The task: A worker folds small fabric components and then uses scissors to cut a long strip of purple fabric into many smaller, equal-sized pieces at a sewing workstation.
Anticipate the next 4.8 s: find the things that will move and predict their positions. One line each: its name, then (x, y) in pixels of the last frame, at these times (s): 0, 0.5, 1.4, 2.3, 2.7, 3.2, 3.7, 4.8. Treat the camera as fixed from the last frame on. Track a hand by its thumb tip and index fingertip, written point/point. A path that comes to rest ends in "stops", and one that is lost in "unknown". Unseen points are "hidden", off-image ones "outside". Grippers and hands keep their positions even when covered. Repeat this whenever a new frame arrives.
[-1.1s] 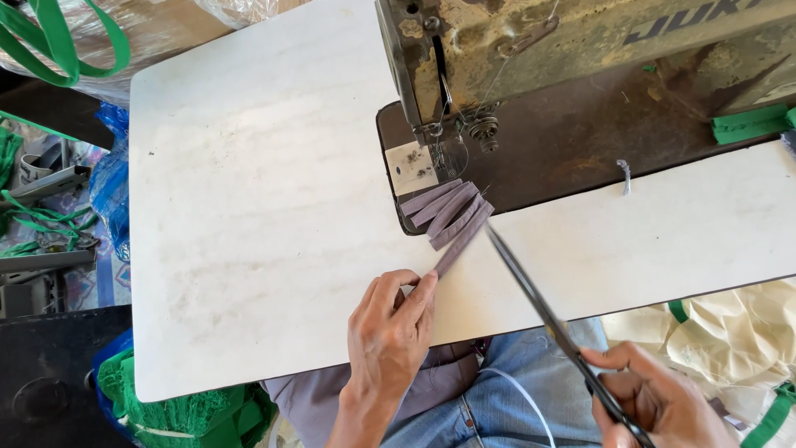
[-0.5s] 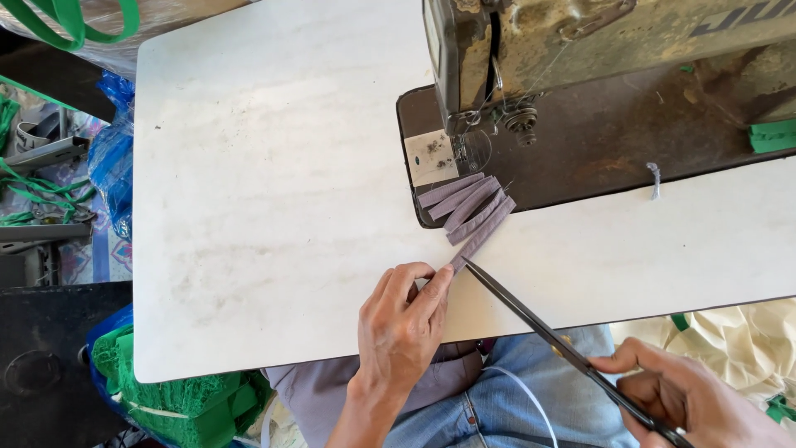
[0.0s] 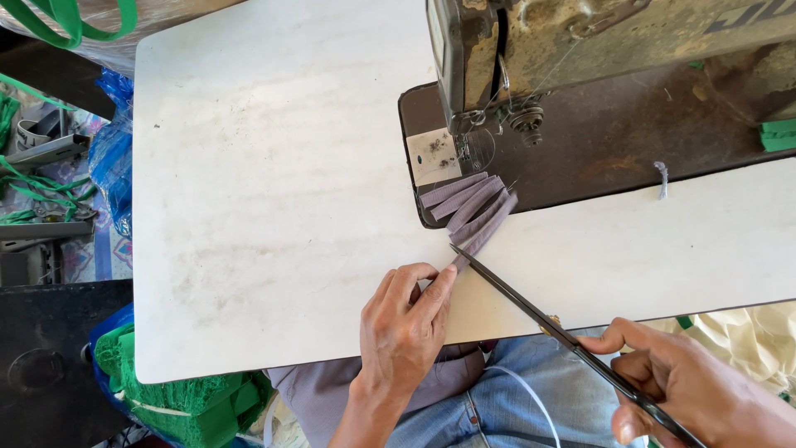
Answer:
black tailor's scissors: (562, 336) (580, 345) (610, 361) (561, 335) (591, 369) (761, 316) (761, 151) (765, 149)
long purple fabric strip: (461, 260) (467, 295) (480, 249) (464, 253) (465, 294) (595, 374) hidden hidden
bunch of short purple fabric pieces: (476, 207) (476, 207) (476, 207) (476, 207) (476, 207) (476, 207) (477, 206) (477, 309)
left hand: (435, 275)/(452, 269) (473, 289)/(491, 269) (451, 275)/(468, 272) (442, 271)/(458, 268) (462, 303)/(470, 301) (592, 389)/(585, 388) (495, 236)/(467, 193) (465, 318)/(496, 306)

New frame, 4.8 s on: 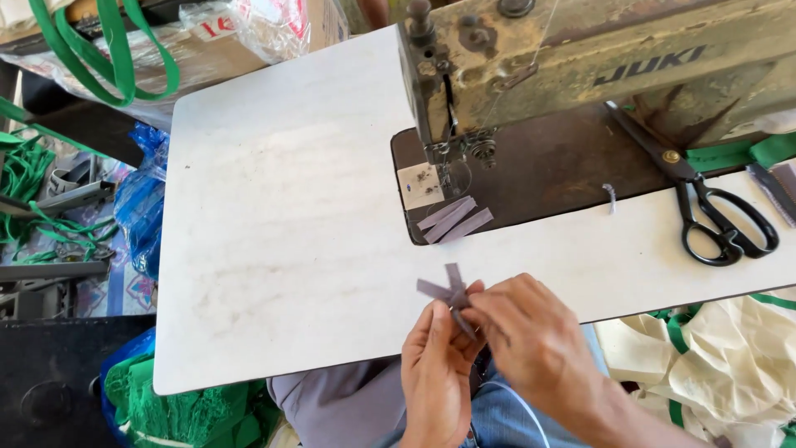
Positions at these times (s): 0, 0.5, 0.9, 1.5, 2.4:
bunch of short purple fabric pieces: (453, 296) (406, 317) (568, 204) (630, 185) (607, 196)
small bunch of short purple fabric pieces: (454, 220) (469, 215) (629, 152) (642, 162) (642, 162)
large purple garment: (348, 398) (348, 398) (348, 398) (348, 398) outside
left hand: (445, 307)/(471, 297) (408, 314)/(429, 315) (567, 203)/(571, 225) (592, 179)/(550, 162) outside
right hand: (471, 310)/(471, 300) (492, 210)/(480, 215) (630, 180)/(629, 165) (678, 247)/(690, 201) outside

